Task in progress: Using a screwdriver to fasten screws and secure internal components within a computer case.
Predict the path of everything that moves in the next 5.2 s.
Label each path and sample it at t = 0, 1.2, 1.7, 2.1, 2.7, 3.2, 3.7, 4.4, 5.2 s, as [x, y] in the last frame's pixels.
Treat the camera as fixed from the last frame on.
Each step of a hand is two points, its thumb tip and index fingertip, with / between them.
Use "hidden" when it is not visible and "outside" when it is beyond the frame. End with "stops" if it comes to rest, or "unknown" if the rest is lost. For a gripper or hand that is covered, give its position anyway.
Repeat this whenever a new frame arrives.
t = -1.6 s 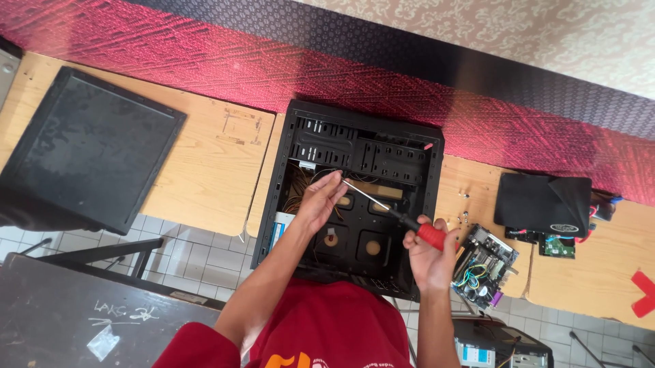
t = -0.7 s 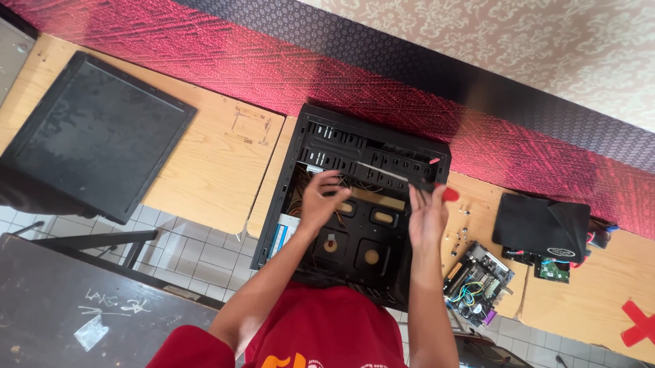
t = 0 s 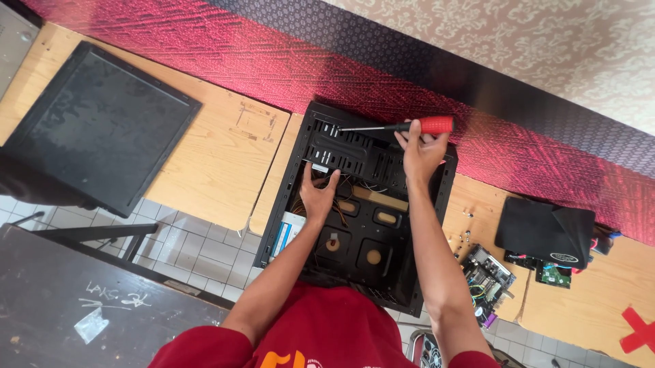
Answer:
red and black screwdriver: [399, 127] [391, 141] [387, 135] [343, 135] [319, 132] [341, 143] [325, 136] [344, 130] hidden
small metal screw: [339, 130] [332, 159] [333, 158] hidden hidden hidden hidden hidden hidden
left hand: [336, 173]/[308, 164] [318, 159]/[317, 164] [319, 160]/[318, 165] [318, 161]/[317, 164] [318, 160]/[318, 165] [318, 161]/[318, 163] [318, 162]/[318, 165] [317, 161]/[318, 165] [317, 162]/[321, 169]
right hand: [418, 122]/[438, 117] [403, 131]/[423, 122] [395, 126]/[417, 116] [336, 141]/[331, 111] [307, 141]/[306, 134] [328, 150]/[332, 148] [320, 145]/[314, 129] [333, 124]/[331, 110] [319, 123]/[310, 109]

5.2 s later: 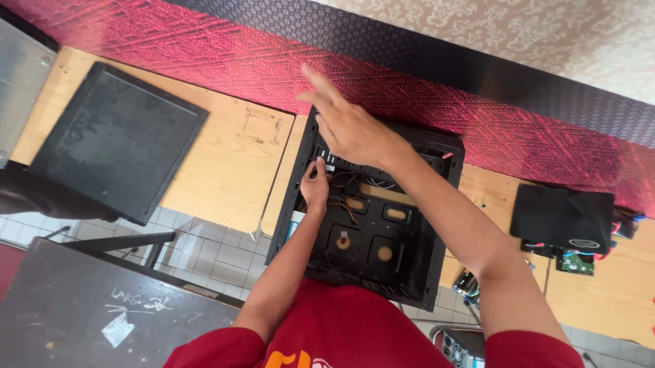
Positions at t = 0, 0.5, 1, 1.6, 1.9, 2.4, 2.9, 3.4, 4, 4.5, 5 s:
right hand: [315, 118]/[305, 105] [311, 121]/[340, 116] [304, 141]/[303, 124] [319, 122]/[311, 115] [351, 134]/[355, 120] [331, 131]/[345, 126] [327, 132]/[326, 130] [344, 114]/[356, 128] [334, 129]/[352, 128] [326, 120]/[308, 114] [327, 123]/[342, 120]

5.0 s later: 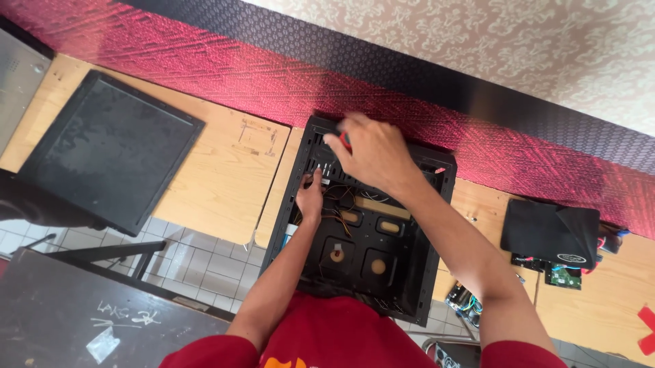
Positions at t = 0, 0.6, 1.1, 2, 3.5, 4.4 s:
red and black screwdriver: [344, 140] [342, 148] [359, 155] [466, 212] [465, 269] [481, 253]
right hand: [326, 140]/[341, 136] [339, 159]/[332, 138] [349, 151]/[354, 150] [480, 239]/[467, 234] [459, 263]/[455, 259] [475, 252]/[473, 253]

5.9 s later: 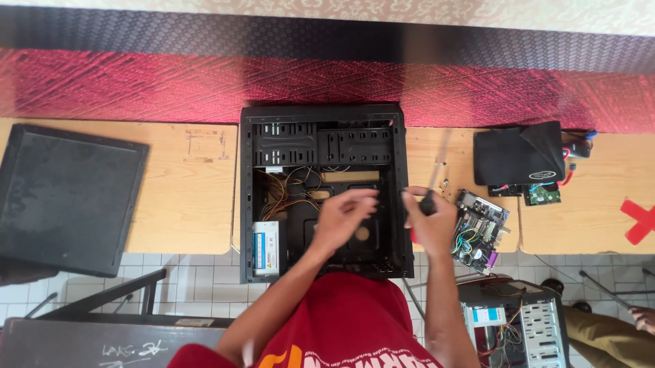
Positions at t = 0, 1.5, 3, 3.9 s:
red and black screwdriver: [429, 198] [360, 221] [360, 247] [355, 194]
small metal screw: hidden [316, 170] [312, 188] [291, 177]
left hand: [373, 202]/[375, 190] [313, 164]/[317, 167] [314, 186]/[317, 184] [287, 173]/[293, 172]
right hand: [406, 196]/[408, 189] [359, 225]/[348, 209] [361, 243]/[345, 250] [379, 195]/[381, 190]

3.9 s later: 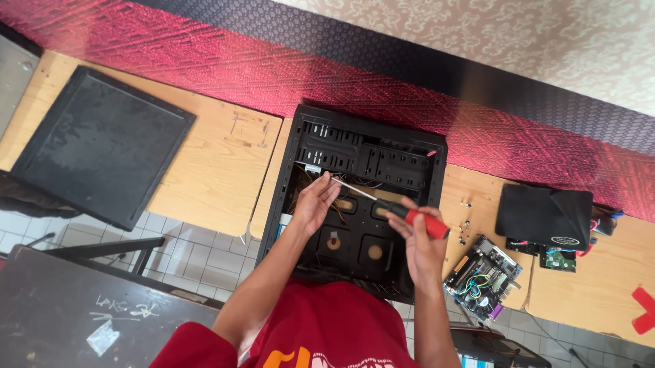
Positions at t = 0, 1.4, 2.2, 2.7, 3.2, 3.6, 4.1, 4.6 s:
red and black screwdriver: [395, 209] [378, 145] [309, 133] [322, 133] [329, 128] [332, 132] hidden hidden
small metal screw: [334, 178] [321, 155] hidden hidden hidden hidden hidden hidden
left hand: [328, 174]/[332, 174] [318, 165]/[303, 166] [313, 164]/[306, 167] stops
right hand: [419, 215]/[421, 211] [392, 129]/[405, 135] [310, 148]/[295, 129] [315, 147]/[312, 126] [315, 130]/[313, 120] [324, 115]/[340, 128] [288, 135]/[274, 125] [297, 122]/[319, 128]

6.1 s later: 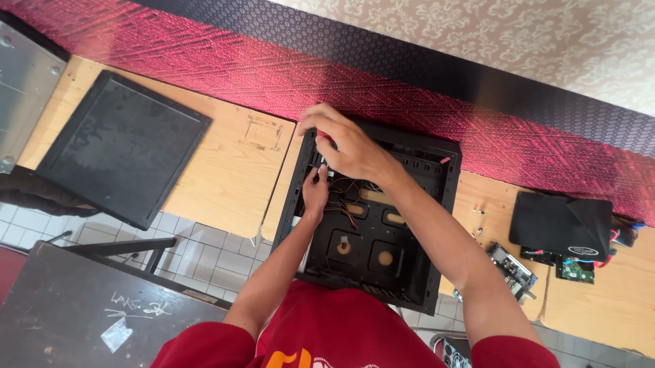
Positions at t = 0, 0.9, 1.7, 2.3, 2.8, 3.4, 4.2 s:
red and black screwdriver: [322, 137] [345, 135] [342, 129] [337, 130] [335, 136] [338, 132] [327, 127]
right hand: [316, 133]/[295, 135] [333, 128]/[331, 131] [327, 121]/[327, 120] [333, 133]/[318, 121] [326, 139]/[331, 136] [321, 137]/[334, 122] [318, 130]/[320, 118]

